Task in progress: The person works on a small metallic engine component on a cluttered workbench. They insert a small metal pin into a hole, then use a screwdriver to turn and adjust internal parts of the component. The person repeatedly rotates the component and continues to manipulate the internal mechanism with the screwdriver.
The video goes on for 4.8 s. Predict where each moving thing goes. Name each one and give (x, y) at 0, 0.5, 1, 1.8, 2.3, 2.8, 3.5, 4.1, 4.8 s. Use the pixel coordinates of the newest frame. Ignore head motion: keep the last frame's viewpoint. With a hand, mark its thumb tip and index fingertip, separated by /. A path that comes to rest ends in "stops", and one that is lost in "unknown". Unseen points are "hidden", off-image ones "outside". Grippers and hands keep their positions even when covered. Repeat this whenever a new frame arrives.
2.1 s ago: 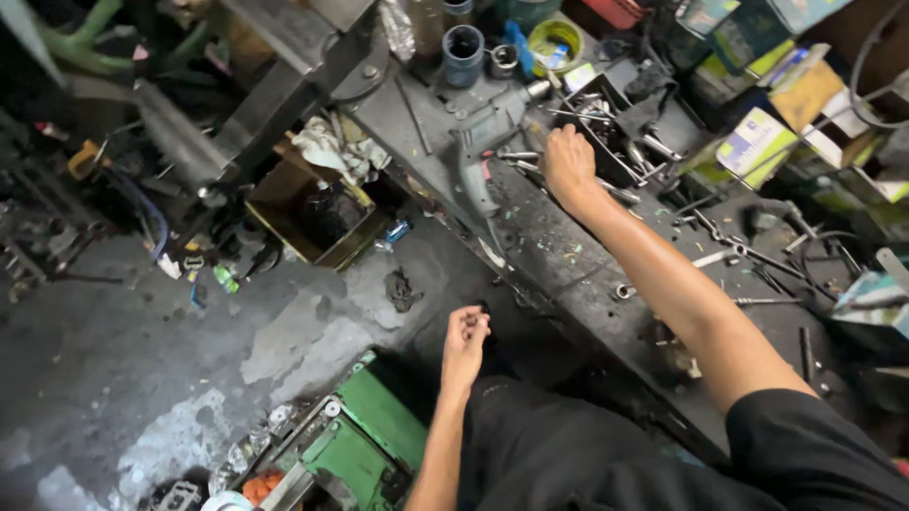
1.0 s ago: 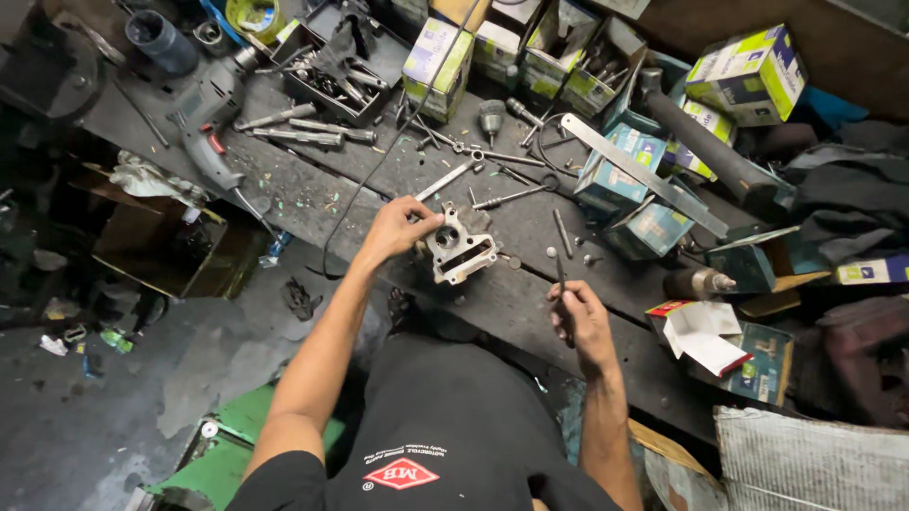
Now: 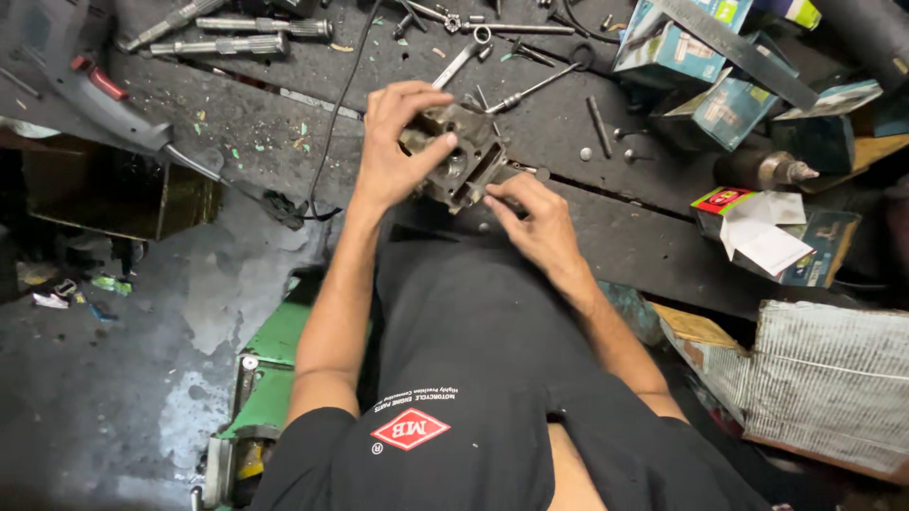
small metal engine cylinder head: (454, 153) (467, 150) (450, 154) (427, 165) (424, 153) (421, 153) (436, 155) stops
thin flat metal blade tool: (514, 207) (498, 179) (508, 169) (506, 181) (503, 179) (502, 175) (494, 176) stops
left hand: (451, 141)/(446, 101) (441, 137)/(457, 121) (434, 149)/(454, 131) (427, 158)/(449, 133) (430, 156)/(446, 140) (415, 135)/(422, 106) (420, 128)/(432, 102) (415, 137)/(437, 115) (415, 128)/(431, 109)
right hand: (490, 202)/(494, 191) (488, 188)/(486, 174) (488, 183)/(494, 176) (483, 178)/(492, 170) (478, 174)/(491, 171) (469, 168)/(482, 159) (465, 171)/(477, 160) (465, 163)/(478, 157) (471, 165)/(478, 160)

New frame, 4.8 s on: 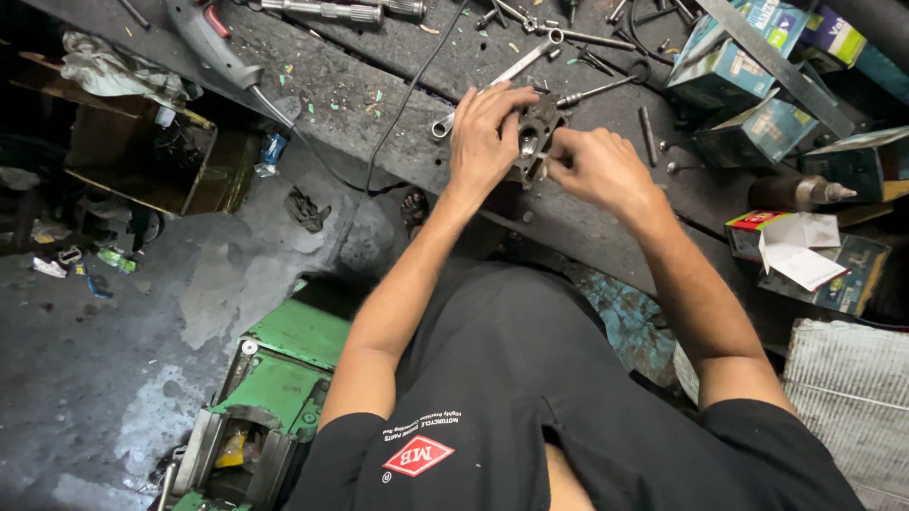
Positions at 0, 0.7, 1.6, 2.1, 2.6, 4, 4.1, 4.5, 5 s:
thin flat metal blade tool: (571, 166) (580, 154) (596, 153) (605, 136) (575, 159) (603, 165) (599, 163) (592, 163) (572, 170)
left hand: (511, 115)/(530, 98) (511, 119)/(532, 110) (511, 119)/(531, 119) (514, 118)/(532, 117) (513, 117)/(531, 117) (556, 190)/(503, 108) (553, 195)/(499, 108) (533, 225)/(519, 122) (515, 189)/(502, 113)
right hand: (556, 156)/(562, 152) (551, 156)/(560, 150) (551, 156)/(564, 150) (558, 145)/(568, 140) (551, 146)/(566, 145) (570, 159)/(576, 148) (564, 156)/(568, 145) (553, 160)/(552, 152) (539, 162)/(542, 154)

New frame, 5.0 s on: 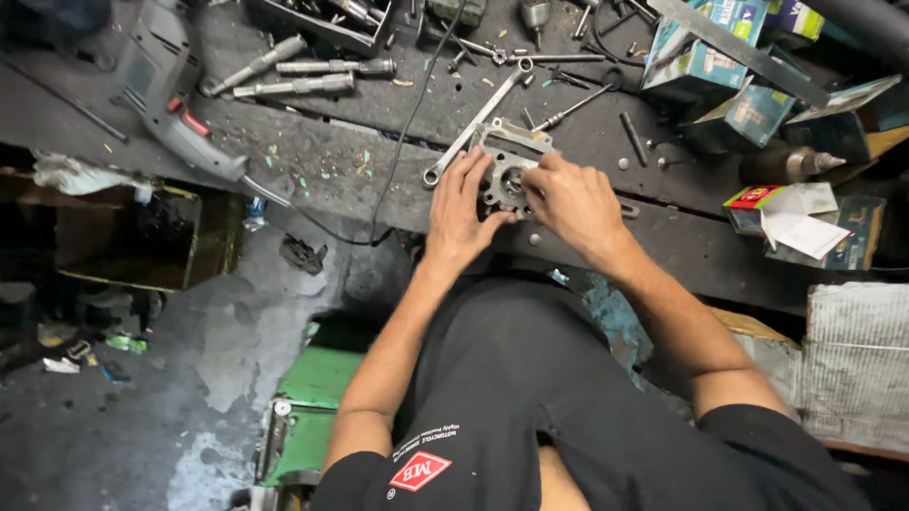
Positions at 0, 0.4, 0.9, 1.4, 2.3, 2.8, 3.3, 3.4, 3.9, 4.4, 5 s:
small metal engine cylinder head: (508, 173) (514, 179) (518, 187) (519, 180) (498, 178) (495, 160) (503, 150) (499, 154) (491, 155) (486, 151) (475, 149)
thin flat metal blade tool: (562, 194) (570, 213) (579, 214) (568, 206) (583, 204) (582, 224) (538, 178) (531, 171) (529, 173) (520, 188) (500, 192)
left hand: (511, 219)/(485, 153) (502, 234)/(483, 152) (501, 239)/(486, 157) (499, 229)/(482, 156) (477, 160)/(454, 130) (481, 148)/(440, 104) (490, 125)/(485, 91) (491, 129)/(488, 97) (485, 134)/(500, 109) (483, 139)/(502, 122) (475, 127)/(484, 105)
right hand: (529, 192)/(530, 183) (536, 207)/(537, 198) (542, 210)/(538, 195) (546, 204)/(548, 193) (573, 214)/(579, 175) (569, 231)/(572, 210) (525, 174)/(526, 166) (521, 169)/(524, 164) (513, 169)/(519, 164) (505, 176)/(516, 179) (493, 182)/(501, 186)

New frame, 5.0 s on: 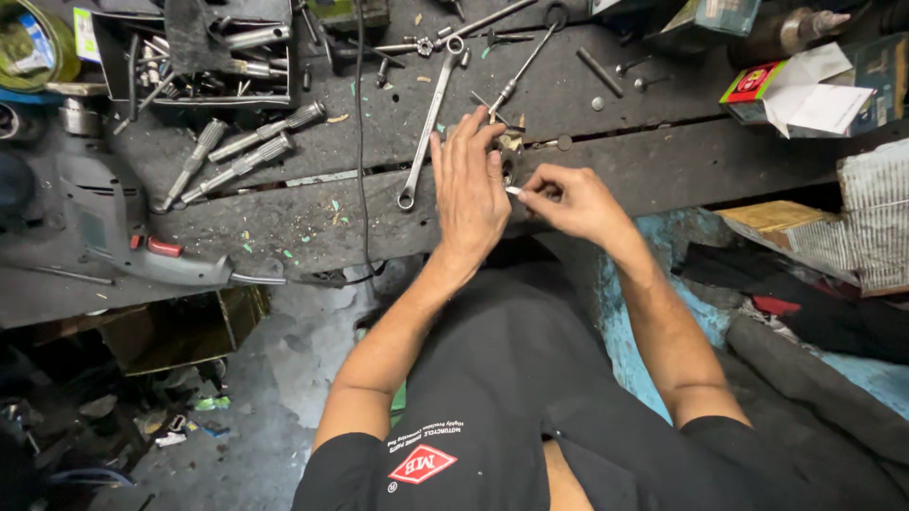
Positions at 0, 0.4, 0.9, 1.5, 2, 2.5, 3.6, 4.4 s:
small metal engine cylinder head: (503, 173) (508, 166) (519, 163) (523, 169) (523, 167) (525, 164) (523, 158) (522, 157)
thin flat metal blade tool: (537, 196) (545, 181) (560, 181) (563, 181) (571, 165) (575, 167) (561, 173) (558, 171)
left hand: (495, 152)/(496, 126) (497, 150)/(506, 131) (502, 147)/(499, 111) stops
right hand: (526, 190)/(534, 188) (529, 180)/(541, 173) (543, 183)/(547, 171) (549, 185)/(553, 173) (554, 175)/(558, 167) (552, 169)/(561, 160) (544, 170)/(555, 164) (541, 168)/(552, 162)

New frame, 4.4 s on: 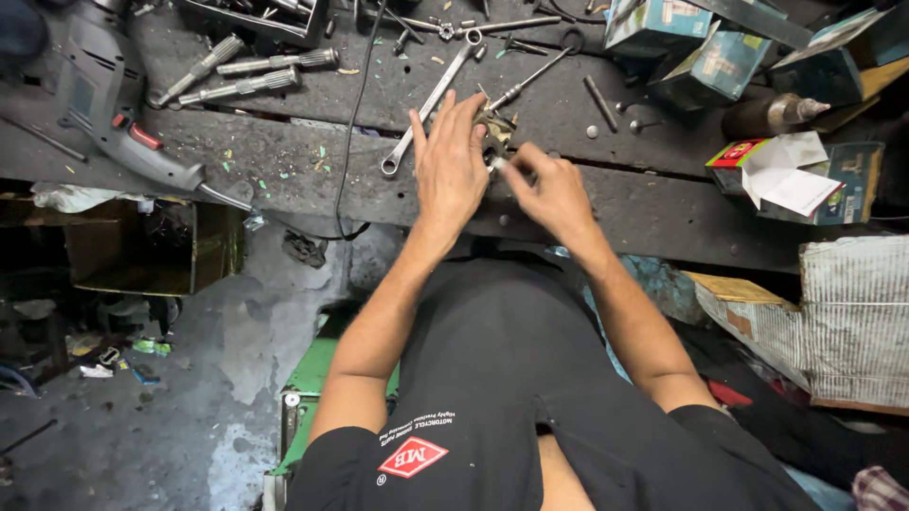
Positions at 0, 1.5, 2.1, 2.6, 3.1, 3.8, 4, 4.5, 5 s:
thin flat metal blade tool: (523, 176) (550, 168) (539, 168) (550, 171) (543, 177) (541, 175) (540, 177) (526, 185) (528, 170)

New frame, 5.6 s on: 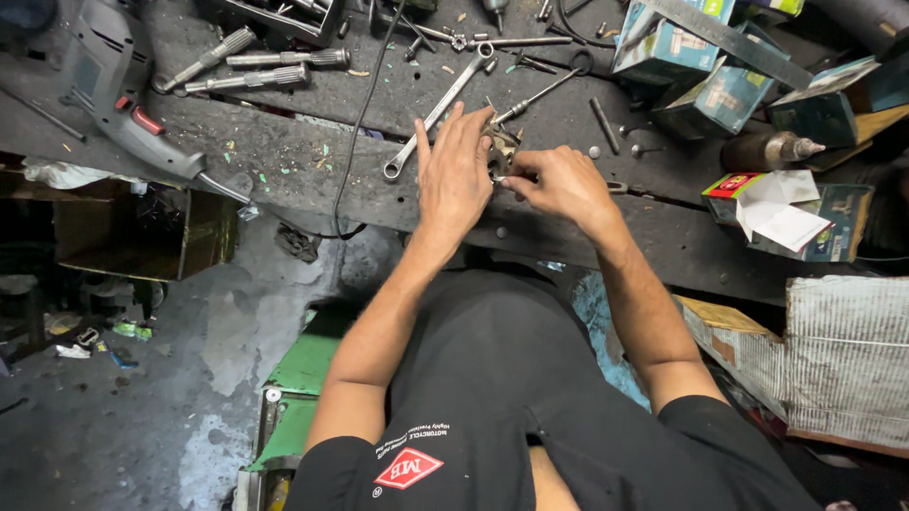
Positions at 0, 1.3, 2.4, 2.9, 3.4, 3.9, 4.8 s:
thin flat metal blade tool: (547, 183) (556, 178) (532, 185) (527, 194) (531, 183) (526, 189) (523, 184)

